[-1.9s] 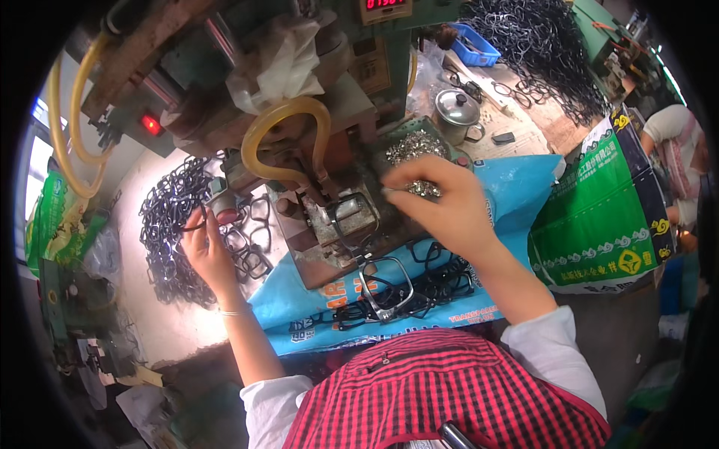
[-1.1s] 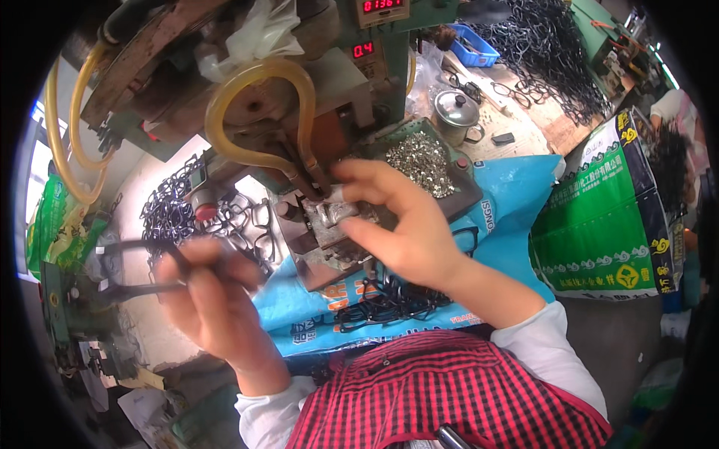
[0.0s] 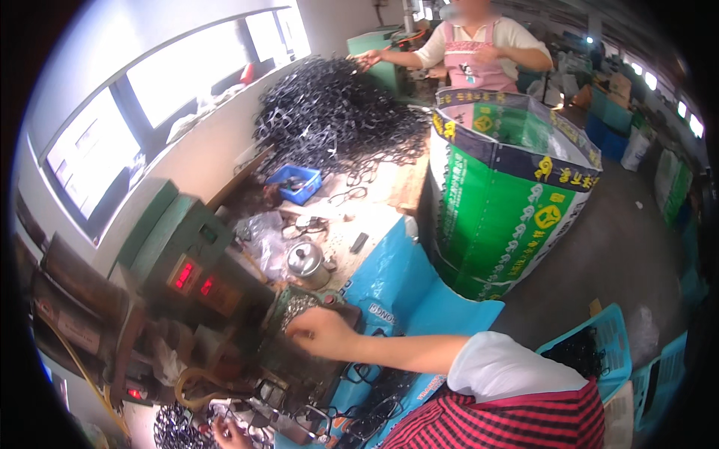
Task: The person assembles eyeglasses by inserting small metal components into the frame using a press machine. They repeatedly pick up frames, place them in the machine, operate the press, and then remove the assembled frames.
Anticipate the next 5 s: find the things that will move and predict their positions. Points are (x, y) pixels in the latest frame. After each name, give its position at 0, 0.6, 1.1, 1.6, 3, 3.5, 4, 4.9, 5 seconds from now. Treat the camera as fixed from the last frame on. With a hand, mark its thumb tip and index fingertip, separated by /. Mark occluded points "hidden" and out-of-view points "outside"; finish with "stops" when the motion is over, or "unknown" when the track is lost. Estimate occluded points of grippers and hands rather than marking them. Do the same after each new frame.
black eyeglass frame: hidden hidden hidden hidden (205, 440) (211, 444) (221, 435) (312, 399) (312, 399)
right hand: (298, 336)/(295, 333) (312, 350)/(306, 345) (244, 383)/(229, 359) (245, 390)/(229, 365) (327, 299)/(325, 293) (262, 379)/(252, 366) (273, 389)/(249, 362) (316, 307)/(314, 301) (314, 311)/(310, 304)

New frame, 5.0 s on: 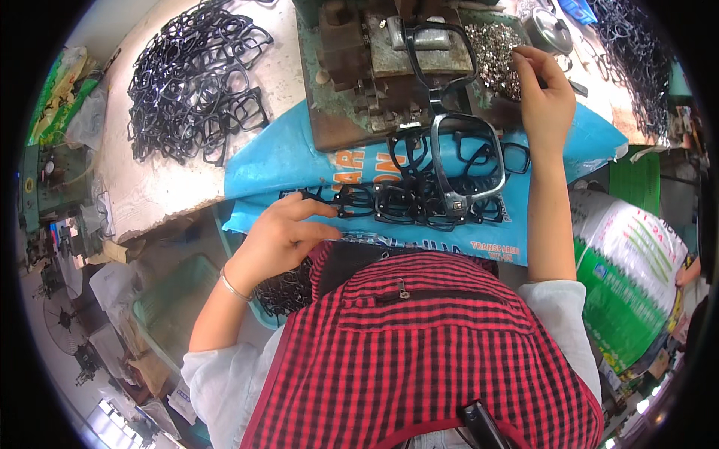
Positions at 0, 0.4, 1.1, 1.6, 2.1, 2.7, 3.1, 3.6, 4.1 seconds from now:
black eyeglass frame: hidden hidden hidden hidden hidden hidden (244, 87) outside (419, 108)
left hand: (320, 236)/(334, 234) (325, 243)/(339, 237) (318, 223)/(326, 219) (344, 110)/(343, 104) (376, 49)/(397, 33) (295, 107)/(303, 90) (248, 85)/(251, 75) outside (406, 117)/(397, 104)
right hand: (519, 60)/(520, 51) (532, 66)/(529, 58) (540, 89)/(538, 79) (484, 47)/(481, 34) (480, 23)/(476, 12) (532, 63)/(531, 52) (478, 49)/(477, 28) (395, 22)/outside (496, 64)/(501, 47)

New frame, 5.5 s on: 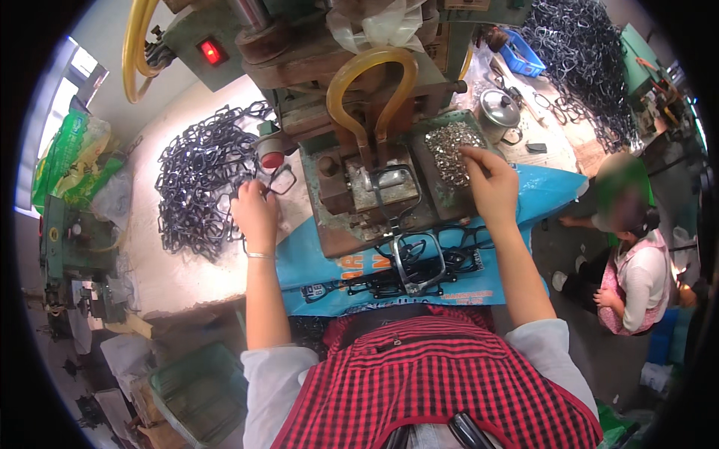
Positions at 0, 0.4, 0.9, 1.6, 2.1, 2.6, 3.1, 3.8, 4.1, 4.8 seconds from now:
black eyeglass frame: (265, 191) (265, 199) (244, 151) (403, 225) (401, 228) (401, 228) (401, 228) hidden hidden hidden
black eyeglass frame: hidden hidden hidden hidden hidden hidden (245, 200) (399, 241) (400, 228) (398, 228)
left hand: (269, 197)/(261, 190) (271, 182)/(271, 195) (240, 164)/(234, 140) (387, 209)/(413, 221) (203, 227)/(207, 222) (276, 196)/(259, 206) (246, 191)/(245, 187) (380, 223)/(404, 229) (385, 210)/(413, 220) (270, 207)/(280, 197)
right hand: (468, 160)/(466, 151) (421, 164)/(419, 152) (379, 171)/(390, 123) (444, 152)/(449, 147) (472, 153)/(474, 148) (480, 172)/(481, 166) (394, 160)/(399, 131) (462, 170)/(465, 159) (454, 162)/(456, 159) (456, 157)/(454, 148)

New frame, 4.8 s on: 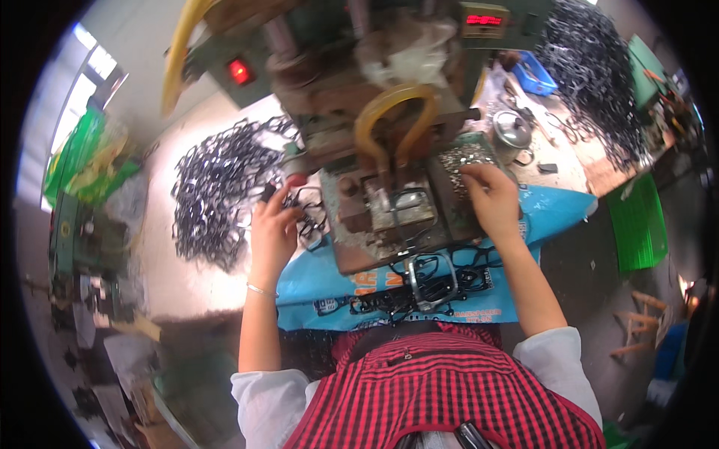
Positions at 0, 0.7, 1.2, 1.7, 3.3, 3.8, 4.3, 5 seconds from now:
black eyeglass frame: hidden (282, 216) (262, 172) (413, 244) hidden hidden hidden hidden
left hand: (287, 223)/(297, 214) (264, 213)/(271, 208) (241, 204)/(226, 186) (410, 263)/(417, 261) unknown
right hand: (469, 179)/(466, 170) (428, 185)/(432, 154) (398, 197)/(404, 152) (478, 179)/(481, 175) (388, 170)/(392, 145) (360, 181)/(372, 138) (402, 202)/(403, 158) (487, 171)/(486, 168)

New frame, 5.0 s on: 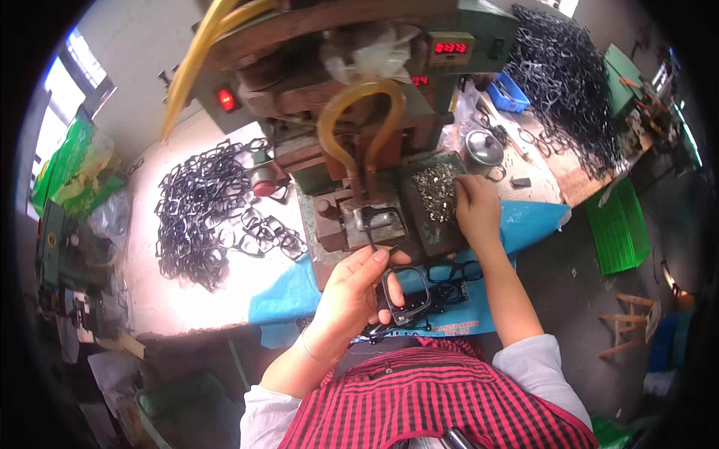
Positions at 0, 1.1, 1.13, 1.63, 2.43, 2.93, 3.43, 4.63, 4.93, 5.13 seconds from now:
black eyeglass frame: hidden hidden hidden (249, 234) (259, 186) (266, 224) (256, 191) hidden hidden hidden
left hand: (377, 249)/(400, 259) (262, 217)/(254, 222) (259, 217)/(252, 222) (246, 227)/(252, 232) (236, 197)/(228, 181) (235, 237)/(233, 219) (225, 207)/(218, 190) (300, 238)/(308, 217) (250, 224)/(250, 209) (247, 209)/(245, 198)
right hand: (456, 187)/(455, 184) (457, 207)/(455, 198) (463, 212)/(461, 204) (394, 195)/(392, 186) (371, 200)/(384, 155) (391, 196)/(387, 187) (364, 220)/(380, 169) (435, 192)/(439, 185) (424, 194)/(425, 188) (435, 203)/(438, 197)

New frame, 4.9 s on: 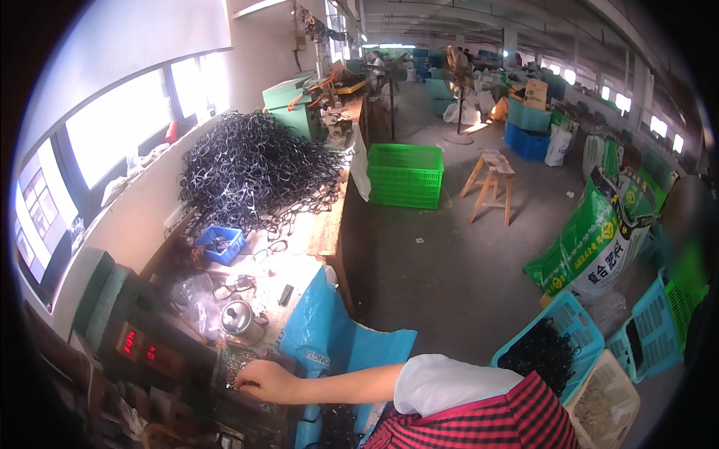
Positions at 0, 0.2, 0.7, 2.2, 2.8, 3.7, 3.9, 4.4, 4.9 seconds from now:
black eyeglass frame: hidden hidden hidden outside outside outside outside (273, 447) (285, 427)
left hand: outside outside outside outside outside outside outside outside (372, 429)/(358, 425)
right hand: (246, 387)/(241, 383) (257, 383)/(254, 378) (229, 418)/(219, 408) (258, 363)/(255, 360) (286, 369)/(280, 365) (222, 436)/(199, 412) (223, 444)/(200, 417) (260, 368)/(257, 364) (260, 359)/(256, 356)

